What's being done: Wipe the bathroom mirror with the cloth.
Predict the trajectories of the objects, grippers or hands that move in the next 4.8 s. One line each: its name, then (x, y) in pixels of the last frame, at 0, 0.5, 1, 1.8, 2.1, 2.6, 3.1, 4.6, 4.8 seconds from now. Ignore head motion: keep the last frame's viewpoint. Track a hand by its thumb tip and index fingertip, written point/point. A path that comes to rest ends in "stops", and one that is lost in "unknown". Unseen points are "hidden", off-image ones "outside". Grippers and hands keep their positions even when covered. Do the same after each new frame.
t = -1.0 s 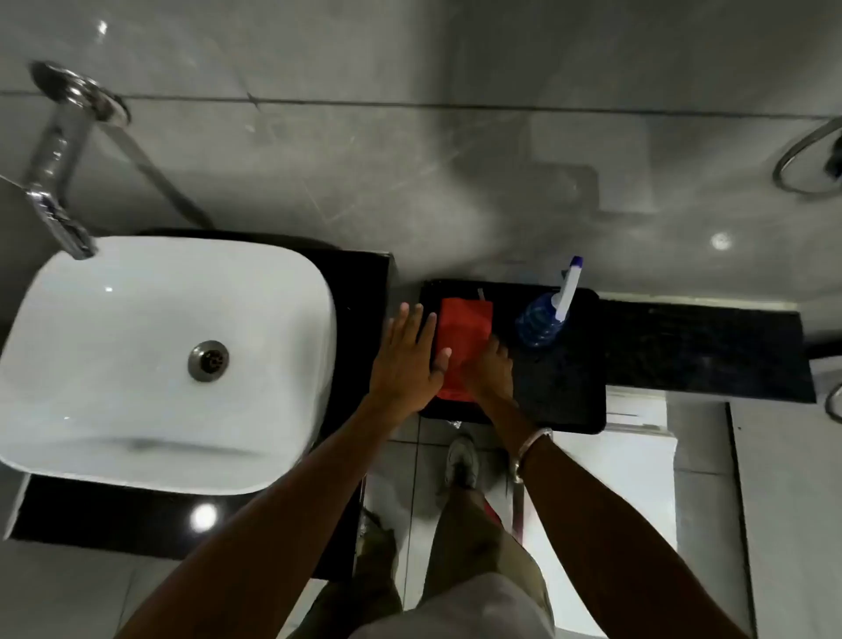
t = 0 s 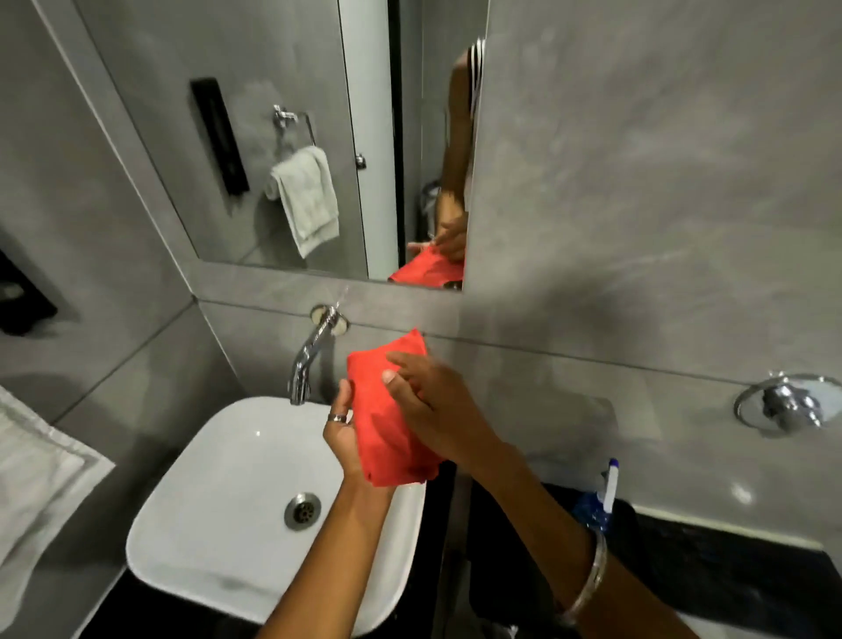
folded red cloth: (391, 411) outside outside outside outside outside outside (436, 188) (443, 52)
left hand: (354, 378)/(409, 371) outside outside outside outside outside outside (475, 180)/(447, 126) (492, 25)/outside
right hand: (389, 370)/(391, 357) outside outside outside outside outside outside (510, 125)/(539, 53) (523, 110)/(542, 44)

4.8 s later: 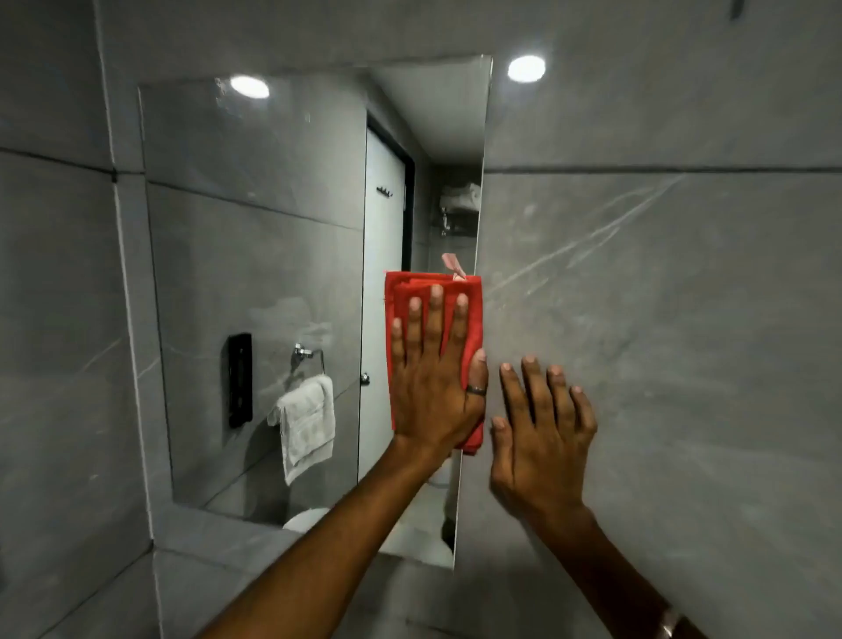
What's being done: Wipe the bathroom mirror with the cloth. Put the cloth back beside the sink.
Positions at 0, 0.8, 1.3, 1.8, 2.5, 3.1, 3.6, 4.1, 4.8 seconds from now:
folded red cloth: (435, 361) (387, 122) (256, 136) (177, 135) (180, 277) (196, 438) (236, 476) (365, 452) (510, 638)
left hand: (475, 346)/(447, 293) (418, 100)/(390, 25) (269, 107)/(235, 44) (183, 108)/(144, 51) (190, 266)/(156, 226) (204, 428)/(170, 400) (249, 453)/(216, 427) (407, 463)/(375, 421) (506, 612)/(510, 583)
right hand: (505, 406)/(516, 359) (413, 10)/outside (249, 26)/outside (203, 41)/outside (211, 246)/(215, 199) (202, 448)/(213, 404) (299, 480)/(298, 436) (434, 489)/(431, 438) outside

